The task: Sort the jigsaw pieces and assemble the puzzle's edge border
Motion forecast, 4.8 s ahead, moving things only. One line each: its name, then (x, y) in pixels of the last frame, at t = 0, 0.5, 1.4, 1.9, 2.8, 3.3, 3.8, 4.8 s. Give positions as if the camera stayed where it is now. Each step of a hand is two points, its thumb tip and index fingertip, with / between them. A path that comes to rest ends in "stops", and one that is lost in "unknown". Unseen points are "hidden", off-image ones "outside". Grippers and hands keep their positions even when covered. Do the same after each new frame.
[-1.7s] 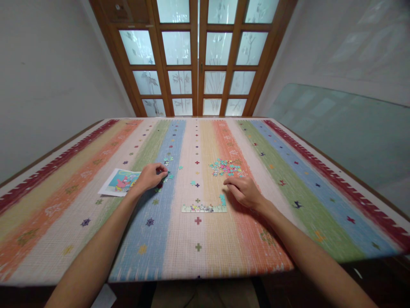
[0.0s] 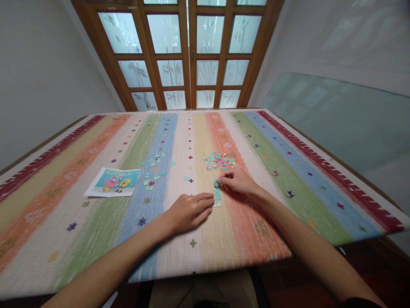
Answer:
left hand: (210, 210)/(216, 206) (215, 214)/(218, 206) (214, 213)/(217, 206) (215, 213)/(215, 205) (215, 213)/(216, 205) (215, 213)/(215, 205) (215, 213)/(215, 206) (168, 167)/(170, 167)

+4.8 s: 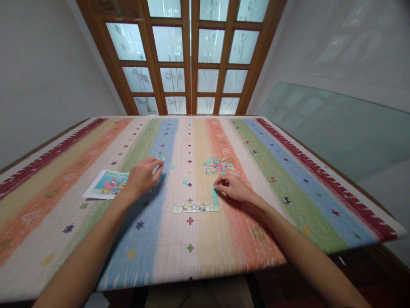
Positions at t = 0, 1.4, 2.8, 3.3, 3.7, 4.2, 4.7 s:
turquoise jigsaw piece: hidden (163, 170) (204, 192) stops
left hand: (168, 170)/(170, 171) (165, 167)/(163, 165) (199, 188)/(201, 191) (200, 194)/(201, 195) (201, 192)/(204, 192) (218, 211)/(216, 202) (218, 214)/(216, 200)

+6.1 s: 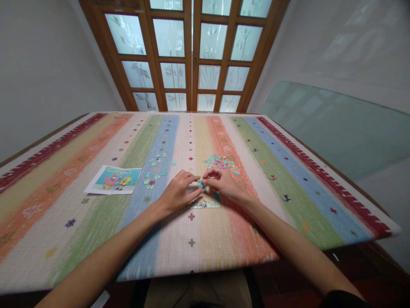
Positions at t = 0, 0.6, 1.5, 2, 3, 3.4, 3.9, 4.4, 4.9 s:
turquoise jigsaw piece: (201, 184) (199, 181) (185, 171) stops
turquoise jigsaw piece: (207, 189) (207, 189) (204, 191) (204, 189) (206, 187) (213, 181) (216, 187) stops
left hand: (202, 190)/(203, 181) (199, 186)/(201, 179) (186, 173)/(185, 169) (176, 169)/(182, 167) (214, 215)/(213, 203) (219, 222)/(217, 205) (220, 227)/(220, 207) stops
right hand: (201, 183)/(204, 180) (205, 181)/(205, 181) (208, 193)/(208, 194) (207, 191)/(209, 193) (207, 190)/(208, 188) (213, 182)/(214, 180) (215, 185)/(215, 187) stops

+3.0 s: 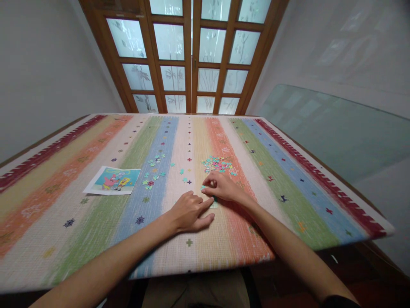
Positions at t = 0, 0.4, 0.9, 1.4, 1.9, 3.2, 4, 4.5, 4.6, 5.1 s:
turquoise jigsaw piece: (204, 187) (210, 181) (214, 187) stops
left hand: (212, 215)/(211, 204) (216, 222)/(215, 206) (217, 227)/(217, 207) (218, 227)/(217, 207) (217, 227)/(217, 207) (213, 220)/(216, 206) (179, 210)/(181, 207) stops
right hand: (205, 191)/(206, 189) (211, 183)/(212, 181) (213, 186)/(213, 188) (213, 187)/(213, 188) (213, 188)/(212, 189) (214, 188)/(213, 188) (218, 210)/(214, 191) stops

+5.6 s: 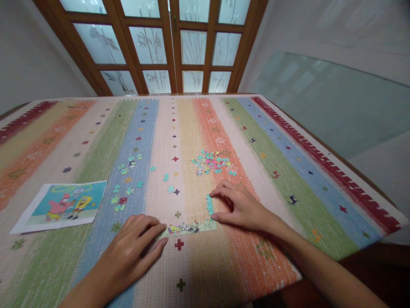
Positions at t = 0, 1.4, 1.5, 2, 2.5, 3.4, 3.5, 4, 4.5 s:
turquoise jigsaw piece: (170, 189) (170, 189) (170, 189) (170, 189) (170, 189) (170, 189) (170, 189) (171, 189) (196, 178)
left hand: (163, 239)/(169, 231) (162, 238)/(169, 233) (162, 238)/(168, 233) (163, 238)/(168, 233) (164, 238)/(168, 233) (163, 202)/(165, 200) (161, 203)/(163, 201) (159, 208)/(162, 204) (159, 208)/(162, 205)
right hand: (213, 215)/(210, 199) (214, 219)/(209, 201) (214, 227)/(208, 199) (213, 228)/(208, 199) (214, 229)/(208, 195) (205, 199)/(200, 194) (198, 199)/(194, 195) (173, 190)/(172, 187) (196, 179)/(197, 179)

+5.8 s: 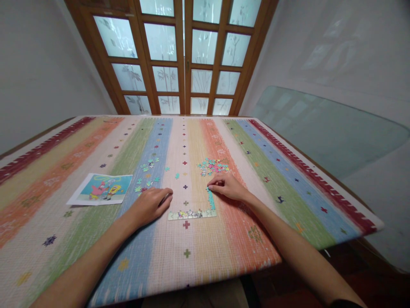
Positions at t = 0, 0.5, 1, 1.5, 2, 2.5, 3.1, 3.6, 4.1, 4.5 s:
left hand: (170, 198)/(172, 198) (170, 198)/(171, 198) (169, 199)/(172, 198) (173, 224)/(168, 214) (175, 218)/(166, 214) stops
right hand: (210, 188)/(208, 191) (210, 188)/(209, 191) (211, 187)/(211, 189) (214, 215)/(210, 189) (215, 219)/(209, 190) stops

